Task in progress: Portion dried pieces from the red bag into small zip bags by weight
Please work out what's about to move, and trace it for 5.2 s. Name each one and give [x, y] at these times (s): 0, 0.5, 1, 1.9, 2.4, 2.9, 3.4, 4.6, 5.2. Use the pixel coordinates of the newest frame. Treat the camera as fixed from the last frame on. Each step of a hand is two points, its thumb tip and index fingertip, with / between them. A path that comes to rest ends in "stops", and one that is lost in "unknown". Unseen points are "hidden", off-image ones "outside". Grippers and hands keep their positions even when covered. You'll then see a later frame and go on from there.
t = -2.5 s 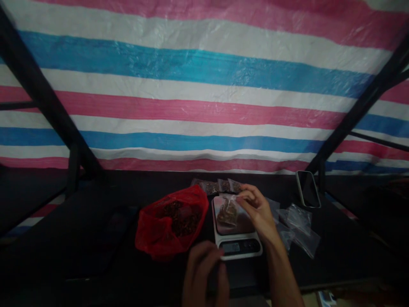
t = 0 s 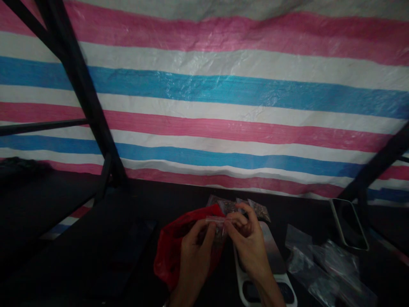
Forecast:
small filled zip bag: [218, 229] [223, 232] [280, 205] [272, 211] stops
small clear zip bag: [298, 240] [298, 240] [297, 239] [295, 239] [240, 253] [202, 265] [152, 251] [159, 246] [161, 243]
red plastic bag of dried pieces: [179, 245] [179, 245] [179, 245] [179, 245] [179, 245] [179, 245] [179, 245] [194, 258] [196, 260]
small clear plastic scoop cup: hidden hidden hidden hidden hidden hidden [202, 237] hidden [204, 247]
left hand: [215, 222]/[218, 225] [219, 223]/[221, 224] [212, 238]/[217, 224] [207, 251]/[220, 245] [244, 263]/[232, 233] [222, 264]/[216, 246] [170, 234]/[168, 235] [180, 224]/[176, 233] [177, 221]/[174, 228]
right hand: [225, 220]/[235, 207] [224, 222]/[233, 204] [279, 199]/[287, 197] [290, 243]/[285, 239] [247, 251]/[247, 250] [219, 261]/[206, 251] [203, 237]/[202, 238] [203, 265]/[197, 257] [197, 257]/[195, 250]

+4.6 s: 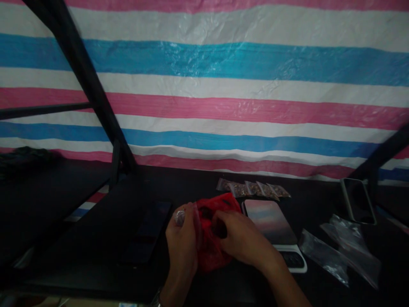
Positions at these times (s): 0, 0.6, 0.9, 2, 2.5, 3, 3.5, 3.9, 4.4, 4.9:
small clear zip bag: [181, 219] [181, 217] [192, 213] [189, 245] [215, 264] [208, 266] [212, 247] [209, 251] [176, 247] [164, 247]
red plastic bag of dried pieces: [212, 230] [214, 231] [202, 227] [202, 227] [202, 227] [202, 227] [202, 227] [202, 227] [202, 227] [199, 228]
small clear plastic scoop cup: hidden [220, 221] [220, 211] [225, 221] [227, 230] [223, 233] [218, 230] [218, 214] [215, 219] [211, 222]
left hand: [197, 201]/[192, 210] [194, 199]/[190, 206] [201, 209]/[190, 204] [209, 233]/[193, 226] [223, 249]/[219, 247] [219, 246]/[213, 245] [219, 239]/[207, 229] [214, 240]/[203, 232] [194, 236]/[175, 226] [181, 237]/[168, 226]
right hand: [220, 237]/[214, 230] [213, 230]/[211, 224] [224, 210]/[224, 209] [231, 224]/[222, 220] [231, 237]/[222, 229] [223, 235]/[220, 233] [227, 239]/[214, 228] [222, 224]/[213, 213] [214, 222]/[211, 214] [209, 228]/[207, 220]

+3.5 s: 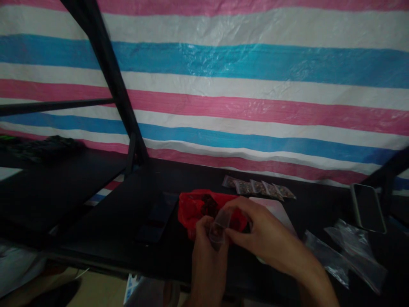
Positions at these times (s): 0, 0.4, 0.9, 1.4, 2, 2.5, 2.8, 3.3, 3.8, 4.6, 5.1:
small clear zip bag: [216, 236] [213, 239] [184, 232] [173, 230] [171, 221] [179, 218] [201, 219] [200, 219] [188, 223] [177, 222] [173, 226]
red plastic bag of dried pieces: [208, 213] [208, 213] [208, 213] [205, 217] [206, 216] [212, 218] [210, 214] [210, 214] [210, 214] [206, 218] [205, 224]
small clear plastic scoop cup: [223, 219] [224, 206] [219, 212] [216, 215] [210, 220] [211, 218] [216, 209] [206, 212] [216, 216] [219, 213] [219, 214]
left hand: [223, 229]/[212, 220] [218, 229]/[208, 222] [200, 224]/[183, 214] [189, 223]/[177, 213] [190, 217]/[174, 208] [196, 216]/[180, 201] [213, 215]/[198, 200] [213, 217]/[200, 203] [201, 220]/[186, 204] [193, 222]/[183, 209] [191, 219]/[178, 211]
right hand: [230, 228]/[220, 217] [227, 215]/[219, 205] [219, 215]/[215, 208] [214, 219]/[212, 212] [208, 227]/[205, 223] [214, 218]/[212, 218] [221, 209]/[219, 207] [210, 219]/[202, 208] [218, 219]/[215, 214] [219, 219]/[217, 214] [217, 242]/[209, 236]

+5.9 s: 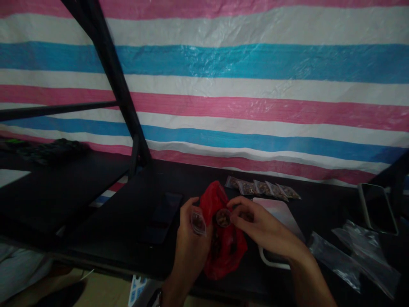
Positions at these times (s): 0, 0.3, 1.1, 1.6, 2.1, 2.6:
small clear zip bag: [198, 223] [207, 225] [204, 221] [192, 225] [210, 225] [215, 215]
small clear plastic scoop cup: [223, 217] [214, 213] [210, 208] [224, 227] [235, 210] hidden
left hand: [210, 218]/[196, 199] [215, 220]/[204, 200] [216, 216]/[200, 197] [204, 216]/[192, 207] [221, 221]/[210, 204] [218, 223]/[207, 201]
right hand: [228, 216]/[225, 210] [220, 219]/[214, 210] [217, 217]/[209, 199] [224, 233]/[218, 227] [236, 212]/[230, 204] [226, 211]/[221, 214]

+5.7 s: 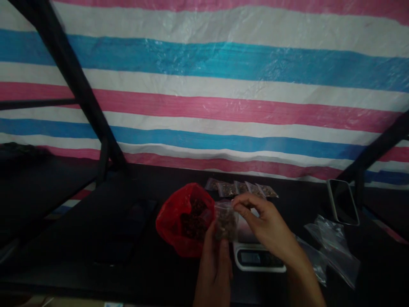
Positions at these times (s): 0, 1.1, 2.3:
small clear zip bag: [225, 222] [204, 229] [205, 230]
left hand: [222, 235]/[218, 222] [207, 237]/[200, 228] unknown
right hand: [235, 204]/[230, 206] [204, 209]/[201, 200] [205, 211]/[202, 218]

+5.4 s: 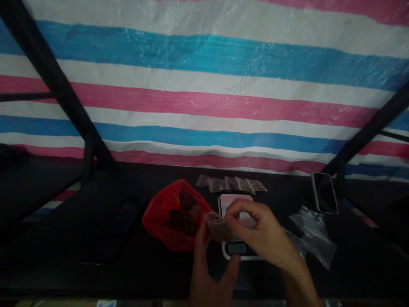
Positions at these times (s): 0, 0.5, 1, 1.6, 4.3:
small clear zip bag: [219, 227] [185, 269] [177, 256] [173, 242] [242, 215]
small clear plastic scoop cup: [195, 211] [200, 211] [187, 217] [183, 216] [182, 222]
left hand: [228, 251]/[206, 223] [185, 252]/[178, 249] [175, 249]/[172, 241] [173, 235]/[167, 234] unknown
right hand: [226, 217]/[227, 224] [196, 213]/[193, 209] [181, 221]/[178, 218] [181, 207]/[180, 207] [267, 186]/[261, 195]

